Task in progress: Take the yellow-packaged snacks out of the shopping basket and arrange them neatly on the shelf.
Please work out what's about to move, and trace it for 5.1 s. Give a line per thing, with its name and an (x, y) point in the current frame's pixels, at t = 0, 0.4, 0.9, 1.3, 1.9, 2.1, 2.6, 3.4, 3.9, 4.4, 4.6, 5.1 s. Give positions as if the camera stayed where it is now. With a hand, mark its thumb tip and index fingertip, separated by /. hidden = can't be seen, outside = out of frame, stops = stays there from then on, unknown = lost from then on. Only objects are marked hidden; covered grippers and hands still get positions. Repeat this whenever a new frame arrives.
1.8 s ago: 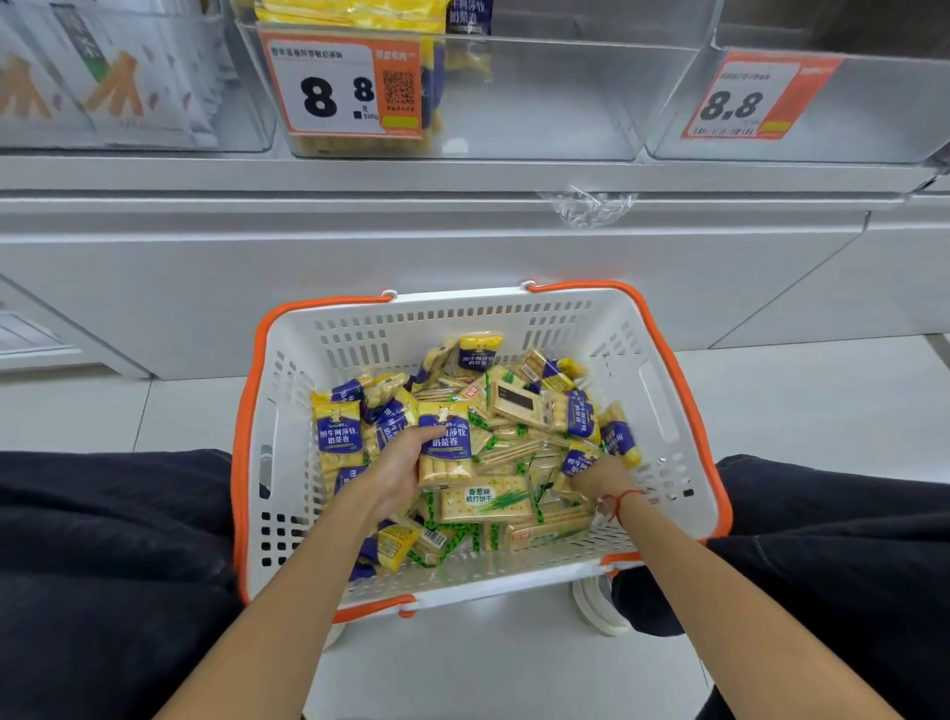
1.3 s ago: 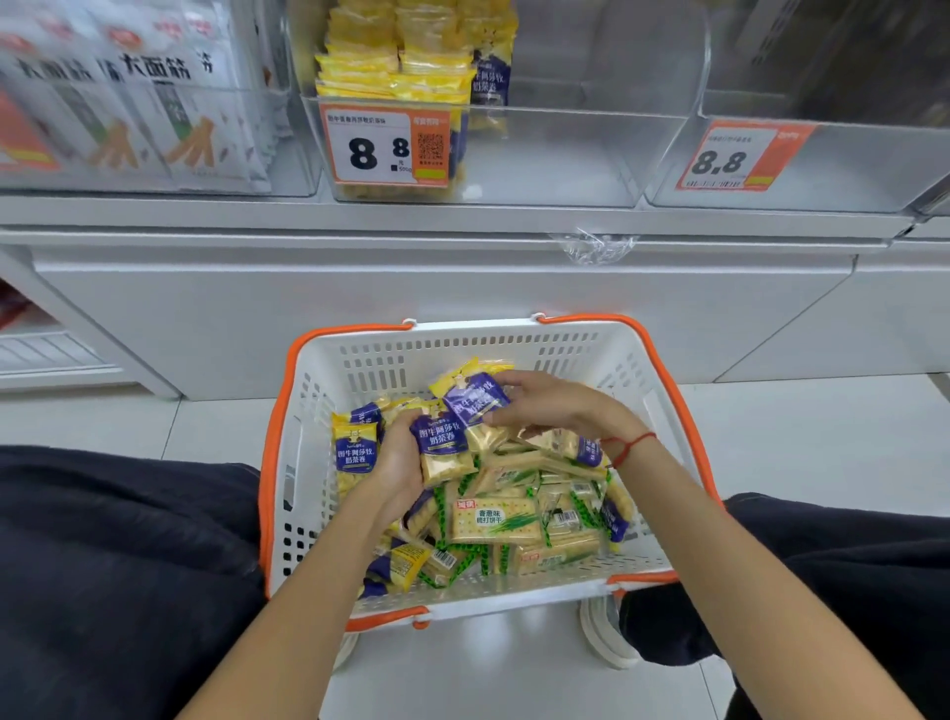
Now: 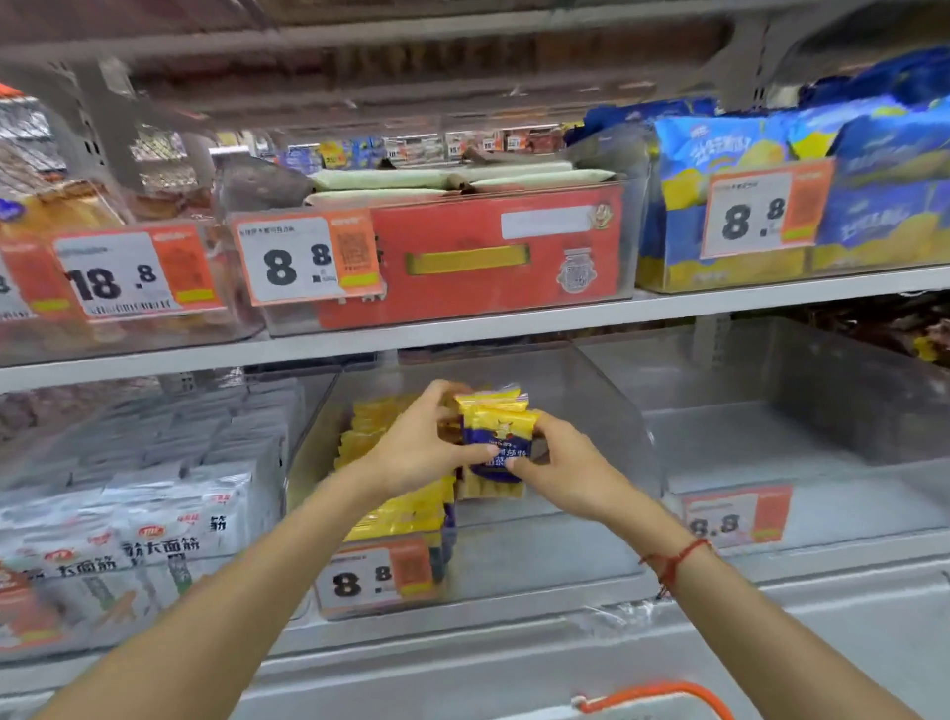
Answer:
yellow and blue snack packet: (484, 430) (474, 463) (477, 474) (475, 478) hidden hidden hidden hidden hidden hidden hidden hidden
yellow and blue snack packet: (500, 448) (480, 474) stops
left hand: (499, 452)/(476, 396) (477, 471)/(459, 424) (465, 463)/(469, 417) (466, 459)/(473, 434) (434, 607)/(441, 569) outside outside outside outside outside outside outside
right hand: (502, 458)/(499, 430) (487, 481)/(487, 461) (482, 488)/(485, 472) (491, 485)/(492, 469) (495, 590)/(480, 590) outside outside outside outside outside outside outside

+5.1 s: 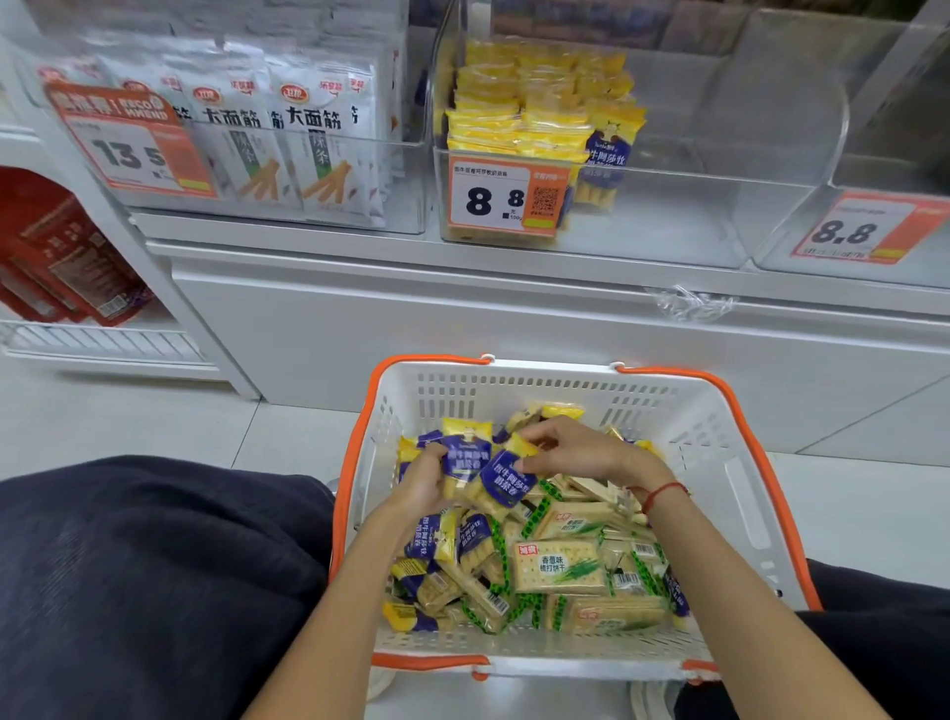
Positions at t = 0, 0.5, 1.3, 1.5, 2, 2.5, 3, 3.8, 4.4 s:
yellow and blue snack packet: (465, 456) (450, 462) (434, 420) (481, 424) (589, 305) outside (673, 119) (657, 139) hidden
yellow and blue snack packet: (505, 478) (458, 463) (441, 423) (486, 426) (578, 311) (682, 48) (637, 152) (619, 169) hidden
yellow and blue snack packet: hidden hidden (519, 512) (531, 445) (584, 313) (685, 68) (625, 173) (605, 189) (605, 189)
left hand: (446, 454)/(471, 462) (465, 458)/(454, 458) (433, 416)/(445, 417) (476, 409)/(495, 414) (570, 299)/(593, 288) (692, 67)/(680, 52) (628, 166)/(621, 98) (602, 165)/(619, 93) (606, 118)/(625, 84)
right hand: (510, 464)/(507, 459) (482, 434)/(487, 428) (508, 480)/(494, 472) (519, 406)/(506, 398) (559, 247)/(596, 216) (687, 78)/(660, 73) (646, 168)/(642, 145) (638, 171)/(639, 150) (678, 123)/(677, 98)

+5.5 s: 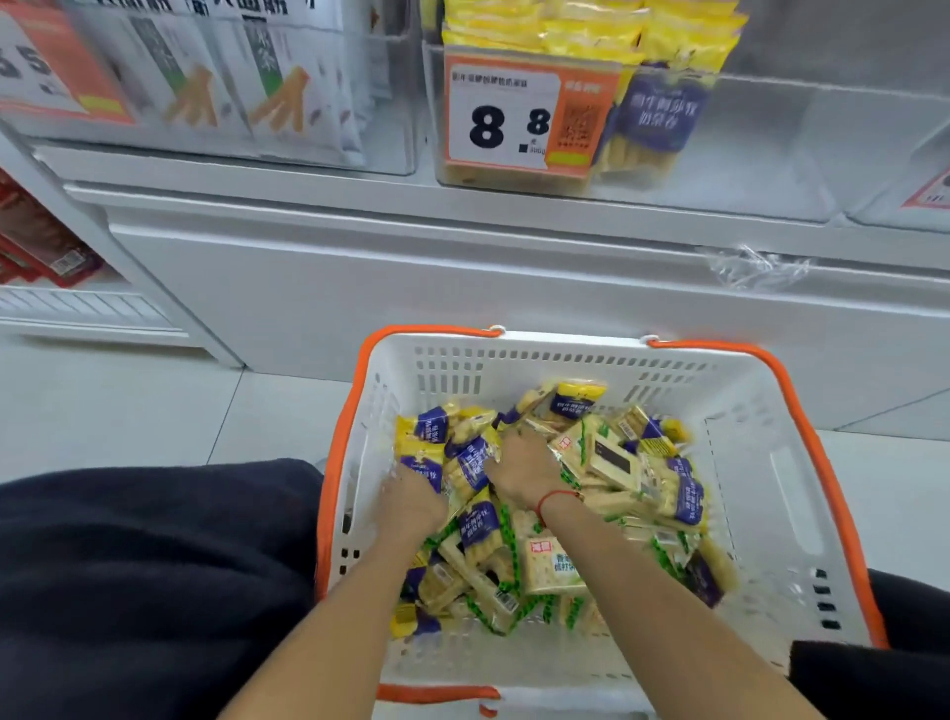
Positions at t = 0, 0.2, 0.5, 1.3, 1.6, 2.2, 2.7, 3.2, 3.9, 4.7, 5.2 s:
yellow and blue snack packet: (422, 463) (446, 481) (451, 484) (435, 467) (423, 457) (443, 389) (541, 235) outside (650, 114) (655, 128) (655, 128)
yellow and blue snack packet: (473, 463) (481, 462) (502, 456) (442, 472) (429, 459) (450, 395) (562, 238) outside (661, 125) (664, 132) (664, 132)
yellow and blue snack packet: (481, 528) (481, 528) (481, 528) (481, 528) (480, 525) (568, 414) (637, 193) outside (805, 33) outside (692, 9)
left hand: (434, 495)/(403, 486) (438, 480)/(414, 475) (443, 481)/(427, 480) (440, 464)/(448, 471) (427, 455)/(436, 457) (445, 375)/(460, 388) (543, 198)/(612, 216) outside (692, 43)/(697, 28) outside outside
right hand: (488, 457)/(504, 445) (485, 462)/(501, 451) (501, 453)/(508, 431) (478, 453)/(475, 441) (481, 524)/(507, 506) (588, 420)/(570, 406) (667, 196)/(651, 183) outside (807, 39)/outside outside outside

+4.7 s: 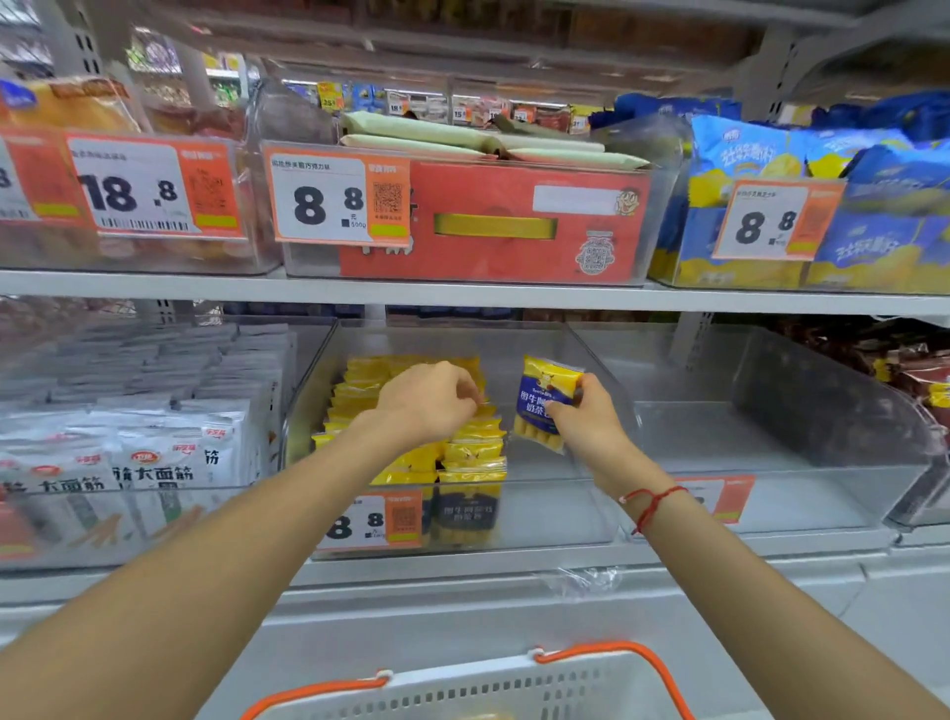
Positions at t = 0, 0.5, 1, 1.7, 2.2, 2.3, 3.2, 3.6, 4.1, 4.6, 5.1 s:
yellow and blue snack packet: (545, 402) (501, 385) stops
left hand: (471, 393)/(482, 393) (492, 386)/(472, 381) (495, 373)/(481, 379) (491, 372)/(490, 367) (488, 570)/(495, 565) (473, 633)/(485, 624) outside outside outside outside outside
right hand: (545, 403)/(557, 387) (510, 384)/(509, 378) (502, 394)/(513, 370) (497, 400)/(489, 396) (572, 643)/(552, 649) (564, 717)/outside outside outside outside outside outside

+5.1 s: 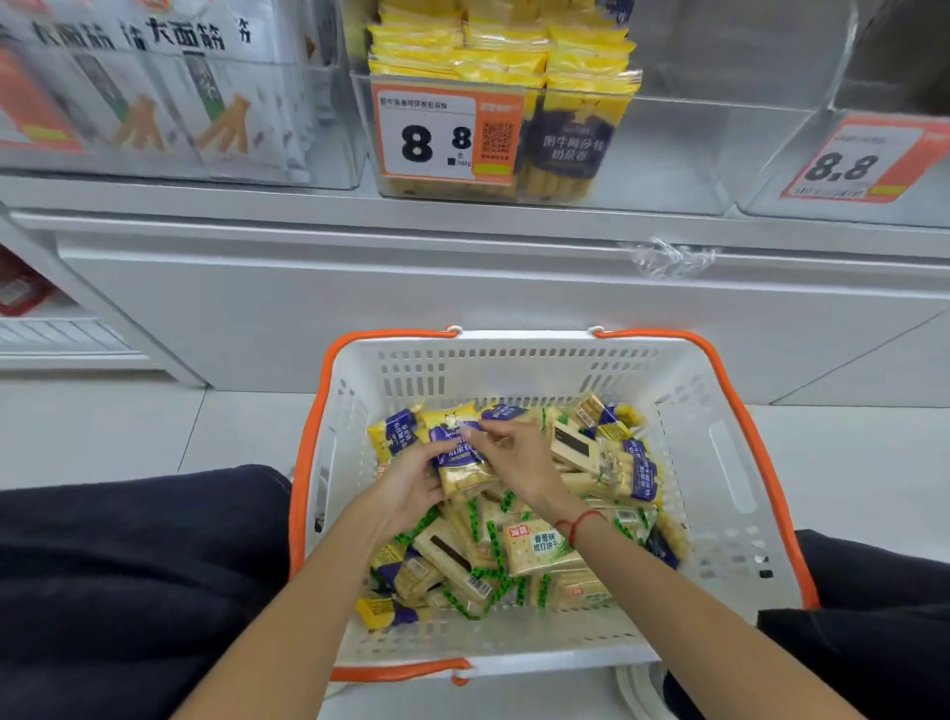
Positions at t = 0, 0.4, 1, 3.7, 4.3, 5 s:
yellow and blue snack packet: (453, 454) (404, 407) (430, 382) (630, 6) outside hidden
yellow and blue snack packet: (462, 454) (411, 411) (437, 385) (612, 43) (612, 34) hidden
yellow and blue snack packet: hidden (442, 451) (523, 405) (606, 62) (604, 52) (617, 10)
left hand: (462, 445)/(467, 440) (397, 400)/(385, 399) (435, 370)/(427, 367) (611, 12)/outside outside (598, 35)/(621, 22)
right hand: (465, 421)/(463, 434) (446, 462)/(447, 424) (531, 395)/(540, 404) (619, 39)/(645, 22) (594, 55)/(606, 32) (672, 81)/(686, 74)

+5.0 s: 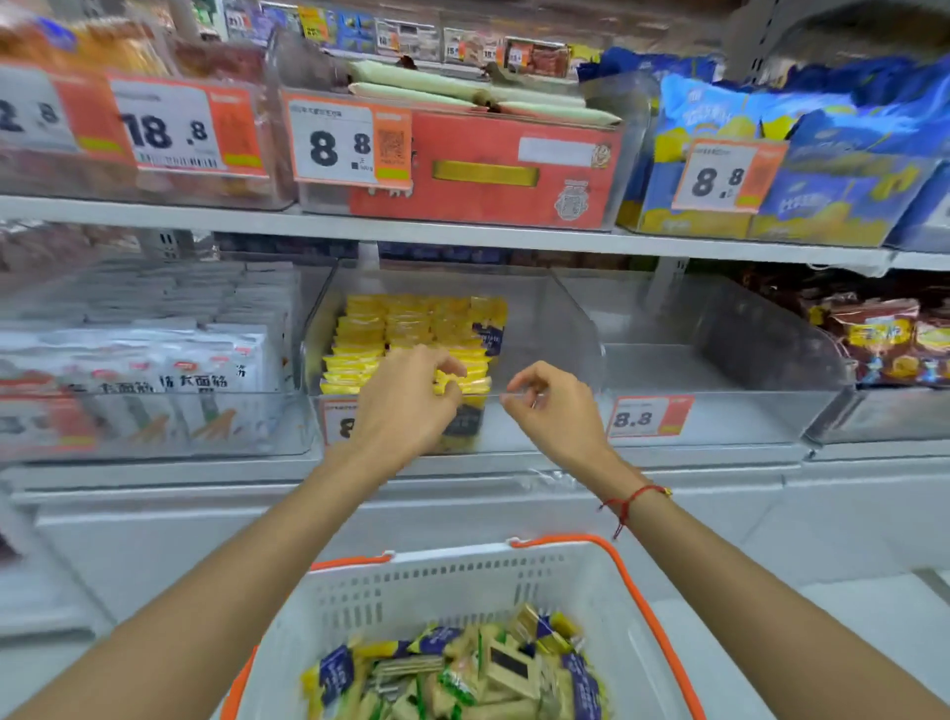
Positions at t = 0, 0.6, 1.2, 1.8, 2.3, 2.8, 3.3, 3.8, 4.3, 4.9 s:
yellow and blue snack packet: (334, 675) (322, 679) (338, 675) (345, 669) (369, 680) outside outside (400, 619) (436, 526) (481, 406)
yellow and blue snack packet: (435, 643) (435, 643) (431, 654) (436, 629) (393, 674) outside outside (414, 612) (448, 517) (487, 407)
yellow and blue snack packet: (386, 650) (386, 650) (386, 650) (386, 650) (386, 650) (386, 650) (390, 654) (477, 611) (492, 496) (508, 399)
left hand: (452, 379)/(466, 369) (320, 682)/(322, 664) (322, 704)/(322, 667) (341, 685)/(337, 682) (346, 643)/(396, 667) outside (326, 708)/outside (407, 587)/(417, 604) (445, 499)/(460, 506) (508, 402)/(505, 402)
right hand: (502, 395)/(507, 393) (435, 687)/(429, 682) (436, 665)/(444, 632) (416, 661)/(443, 617) (374, 713)/(394, 638) (391, 668)/(397, 626) (391, 652)/(389, 636) (483, 587)/(481, 601) (497, 500)/(475, 484) (512, 399)/(491, 379)

